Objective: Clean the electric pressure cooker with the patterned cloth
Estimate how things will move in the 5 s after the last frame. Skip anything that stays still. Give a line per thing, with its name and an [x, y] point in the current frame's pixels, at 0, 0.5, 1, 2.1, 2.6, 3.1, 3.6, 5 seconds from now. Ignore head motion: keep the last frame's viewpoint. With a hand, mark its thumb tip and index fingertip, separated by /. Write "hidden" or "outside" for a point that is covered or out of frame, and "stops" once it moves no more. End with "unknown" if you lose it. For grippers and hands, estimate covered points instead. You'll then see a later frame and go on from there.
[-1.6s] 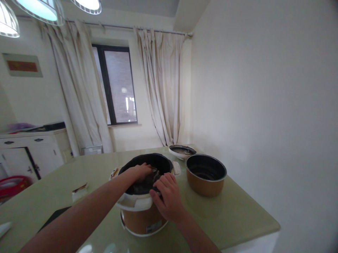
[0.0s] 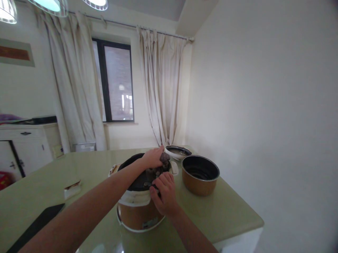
patterned cloth: [157, 167] [140, 181] hidden [141, 178] [154, 164] [141, 178] [156, 168] [153, 178]
left hand: [162, 164]/[164, 154] [143, 186]/[144, 185] [144, 185]/[145, 183] [132, 182]/[140, 185] [153, 156]/[159, 153] [137, 182]/[140, 184] [155, 160]/[157, 160] [161, 174]/[161, 171]

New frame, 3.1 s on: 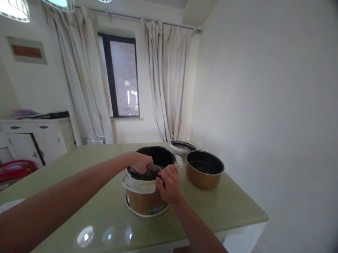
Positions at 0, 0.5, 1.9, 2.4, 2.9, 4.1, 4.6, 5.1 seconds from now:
patterned cloth: [148, 169] [161, 161] [159, 170] [151, 171] [152, 174] hidden [154, 170] [152, 170]
left hand: [144, 173]/[147, 175] [161, 153]/[163, 153] [166, 167]/[166, 164] [151, 171]/[153, 168] [162, 174]/[165, 173] [140, 176]/[143, 173] [156, 166]/[159, 165] [158, 177]/[164, 173]

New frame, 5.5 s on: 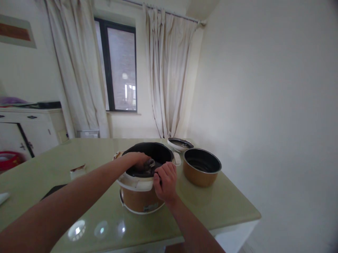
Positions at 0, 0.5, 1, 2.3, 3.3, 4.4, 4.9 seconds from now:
patterned cloth: [147, 166] [146, 166] [146, 165] [141, 167] [146, 154] [147, 163] [148, 167]
left hand: [142, 172]/[150, 164] [157, 171]/[161, 170] [146, 161]/[148, 163] [142, 167]/[144, 164] [145, 146]/[147, 146] unknown

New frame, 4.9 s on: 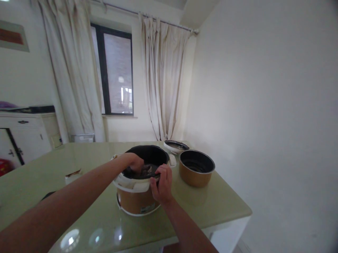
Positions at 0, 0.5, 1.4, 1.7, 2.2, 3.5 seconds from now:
patterned cloth: [145, 169] [139, 164] [129, 155] [129, 156] [171, 203] [166, 191]
gold pressure cooker body: [141, 183] [143, 184] [137, 178] [138, 175] stops
gold inner pot with black lining: [196, 168] [196, 168] [196, 168] [196, 168] [196, 168] [178, 143]
right hand: [154, 177]/[155, 175] [156, 177]/[155, 175] [145, 172]/[144, 169] [141, 168]/[140, 165] [160, 205]/[164, 189] [188, 146]/[192, 146]

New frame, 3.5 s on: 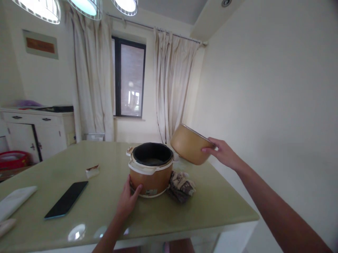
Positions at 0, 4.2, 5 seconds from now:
gold inner pot with black lining: [192, 145] [152, 154] hidden
white pressure cooker lid: hidden [207, 179] [155, 151]
left hand: [139, 184]/[130, 176] [169, 176]/[170, 167] [145, 182]/[131, 171]
right hand: [202, 148]/[205, 148] [213, 155]/[205, 158] [153, 141]/[156, 140]

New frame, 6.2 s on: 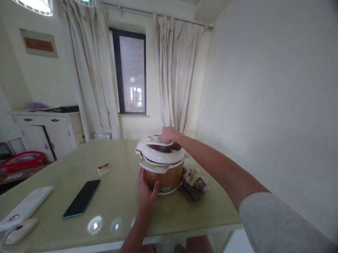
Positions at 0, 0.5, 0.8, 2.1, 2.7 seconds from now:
right hand: [158, 139]/[163, 135] [163, 131]/[160, 126] [164, 138]/[157, 134] [155, 137]/[159, 137] [157, 138]/[159, 134]

